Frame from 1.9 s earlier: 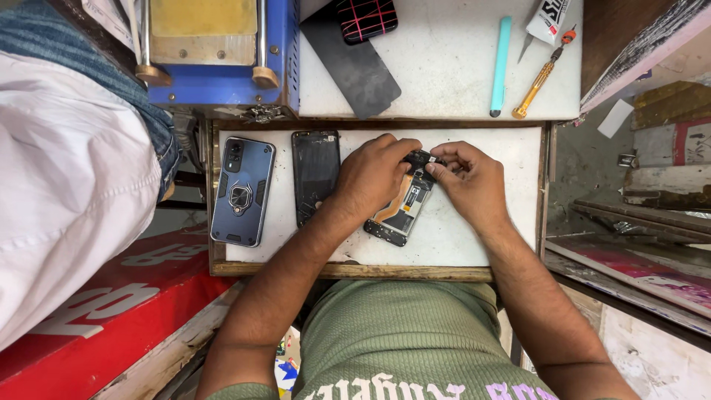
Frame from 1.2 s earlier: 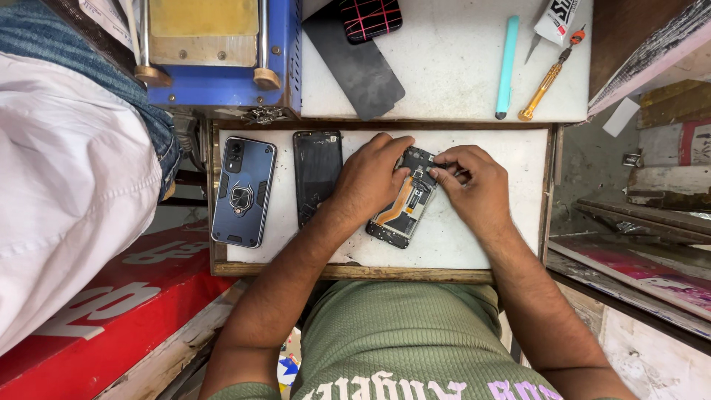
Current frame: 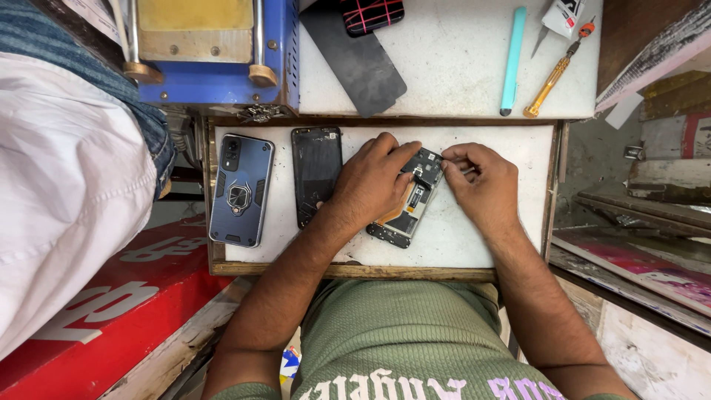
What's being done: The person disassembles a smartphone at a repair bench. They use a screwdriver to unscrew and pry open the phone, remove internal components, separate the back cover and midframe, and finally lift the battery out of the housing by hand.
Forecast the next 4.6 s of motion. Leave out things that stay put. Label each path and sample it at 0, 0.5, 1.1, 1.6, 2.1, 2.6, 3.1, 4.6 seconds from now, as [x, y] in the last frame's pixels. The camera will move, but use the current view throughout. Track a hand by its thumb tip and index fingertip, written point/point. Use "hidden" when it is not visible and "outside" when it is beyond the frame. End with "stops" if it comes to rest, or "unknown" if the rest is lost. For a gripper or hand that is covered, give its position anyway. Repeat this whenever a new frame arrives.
small SIM tray: hidden hidden hidden hidden hidden [306, 216] [348, 187] [388, 157]
left hand: [411, 180]/[415, 144] [413, 176]/[418, 149] [323, 220]/[308, 196] [320, 216]/[307, 209] [312, 223]/[301, 213] [310, 221]/[304, 209] [342, 187]/[340, 177] [383, 149]/[380, 142]
right hand: [444, 165]/[447, 155] [430, 181]/[435, 157] [427, 183]/[430, 157] [419, 182]/[425, 156] [416, 183]/[417, 158] [414, 181]/[411, 158] [411, 177]/[410, 152] [405, 178]/[419, 145]

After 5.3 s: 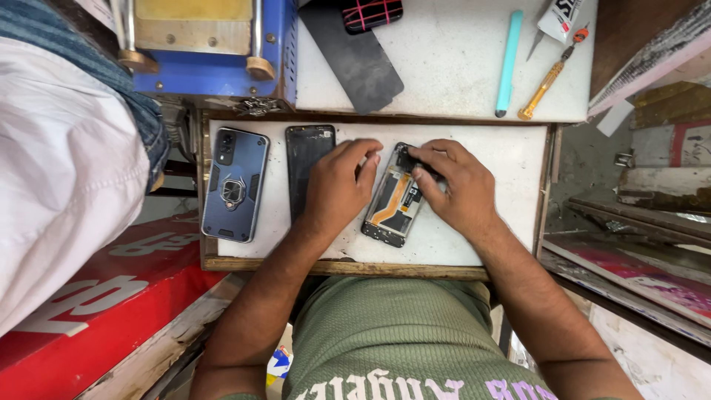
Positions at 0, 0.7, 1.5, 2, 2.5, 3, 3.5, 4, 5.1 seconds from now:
opened phone body with orange ribbon cable: [397, 196] [400, 199] [399, 199] [402, 197] [397, 195] [399, 195] [400, 182] [396, 182] [395, 180]
dark blue Oppo back cover: [308, 174] [308, 174] [308, 174] [308, 174] [315, 175] [320, 171] [320, 171] [321, 170] [355, 216]
black motherboard cover plate: [410, 160] [418, 167] [416, 167] [412, 160] [412, 159] [414, 161] [432, 173] stops
left hand: [377, 158]/[378, 146] [404, 182]/[408, 146] [402, 179]/[408, 145] [383, 185]/[385, 156] [343, 223]/[308, 188] [402, 255]/[388, 210] [365, 218]/[366, 172] [336, 221]/[304, 180] [319, 202]/[318, 167]
right hand: [418, 172]/[414, 153] [431, 177]/[431, 158] [429, 180]/[430, 162] [428, 179]/[424, 163] [431, 185]/[424, 163] [425, 210]/[431, 164] [452, 203]/[449, 182] [434, 216]/[437, 190] [400, 224]/[390, 210]

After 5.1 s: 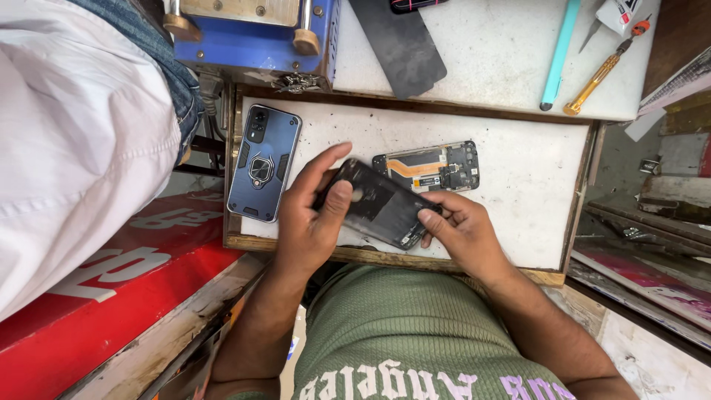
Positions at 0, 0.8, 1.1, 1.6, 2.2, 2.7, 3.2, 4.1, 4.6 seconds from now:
dark blue Oppo back cover: [379, 204] [413, 229] [408, 233] [408, 242] [403, 234] [406, 226] [407, 216] [405, 230] [404, 237]
left hand: [347, 187]/[347, 151] [405, 210]/[416, 187] [399, 222]/[417, 203] [398, 228]/[416, 213] [397, 224]/[398, 213] [407, 216]/[407, 203] [407, 210]/[403, 202] [402, 213]/[398, 214] [408, 213]/[404, 189]
right hand: [423, 215]/[412, 201] [425, 212]/[415, 199] [417, 221]/[409, 212] [418, 234]/[407, 221] [419, 225]/[409, 213] [419, 222]/[412, 207] [418, 216]/[412, 204] [415, 220]/[407, 205] [416, 224]/[413, 217]

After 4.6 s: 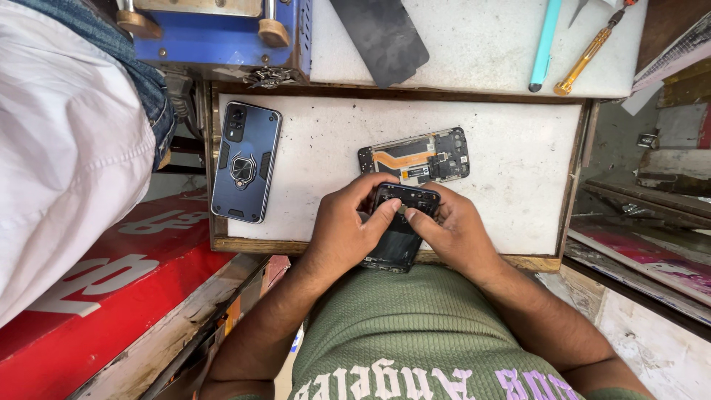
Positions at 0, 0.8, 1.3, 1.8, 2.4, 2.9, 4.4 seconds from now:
dark blue Oppo back cover: [398, 228] [401, 230] [401, 232] [408, 221] [408, 220] [355, 145] [414, 144]
left hand: [400, 203]/[395, 179] [401, 213]/[396, 177] [395, 227]/[394, 184] [372, 219]/[413, 209] [381, 212]/[418, 209] [357, 192]/[343, 144] [411, 181]/[405, 132]
right hand: [409, 213]/[406, 206] [409, 219]/[404, 211] [411, 218]/[408, 208] [426, 201]/[424, 194] [436, 202]/[431, 187] [486, 167]/[485, 152] [430, 180]/[464, 136]

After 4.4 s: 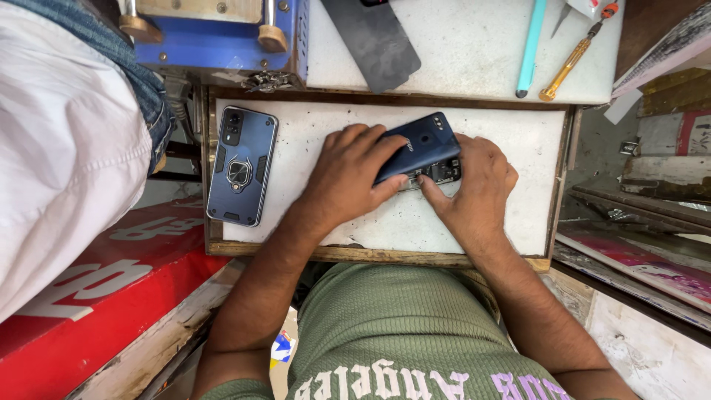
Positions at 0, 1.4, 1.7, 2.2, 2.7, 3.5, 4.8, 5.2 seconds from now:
opened phone body with orange ribbon cable: [411, 172] [409, 168] [410, 166] [414, 171] [412, 204] [396, 182] [418, 201] [419, 201]
dark blue Oppo back cover: [407, 150] [408, 165] [409, 163] [414, 169] [412, 203] [396, 182] [409, 203] [409, 205]
left hand: [403, 186]/[397, 138] [406, 205]/[407, 162] [408, 205]/[408, 158] [426, 178]/[417, 148] [426, 219]/[412, 200] [378, 153]/[386, 143] [429, 216]/[406, 132] [429, 218]/[409, 138]
right hand: [422, 185]/[454, 142] [438, 194]/[450, 150] [438, 194]/[447, 152] [445, 183]/[468, 133] [453, 208]/[452, 189] [439, 192]/[436, 163] [434, 189]/[433, 157] [438, 194]/[435, 162]

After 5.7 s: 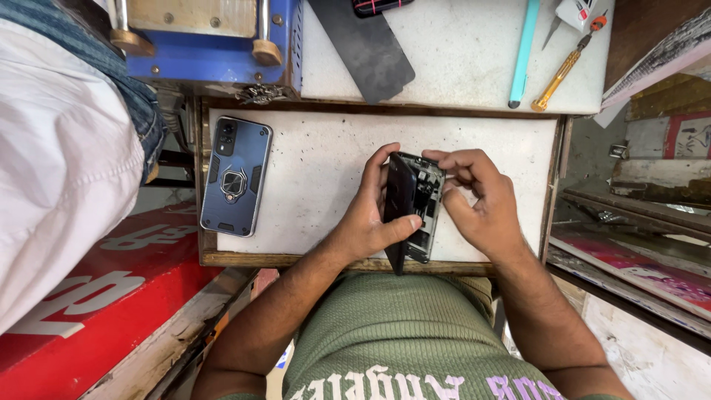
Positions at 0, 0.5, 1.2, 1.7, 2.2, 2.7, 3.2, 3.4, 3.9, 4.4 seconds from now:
opened phone body with orange ribbon cable: [417, 208] [421, 204] [409, 203] [405, 204] [403, 207] [402, 209] [404, 209] [406, 210] stops
dark blue Oppo back cover: [399, 212] [402, 208] [321, 178] [318, 184] stops
black motherboard cover plate: [427, 184] [429, 182] [414, 183] [413, 176] [409, 180] [413, 178] [410, 177] [415, 176] [418, 178] [423, 180]
left hand: [417, 222]/[393, 143] [423, 210]/[390, 138] [354, 193]/[333, 139] [408, 192]/[403, 152] [412, 178]/[402, 165] [410, 169]/[406, 161] [398, 195]/[399, 152] [400, 192]/[400, 154] [403, 190]/[407, 155] [397, 199]/[398, 167]
right hand: [447, 186]/[443, 162] [447, 186]/[440, 149] [436, 185]/[437, 152] [436, 183]/[431, 153] [436, 179]/[428, 157] [436, 180]/[427, 159] [440, 178]/[430, 161] [433, 182]/[431, 163] [434, 179]/[428, 158] [432, 182]/[425, 165]

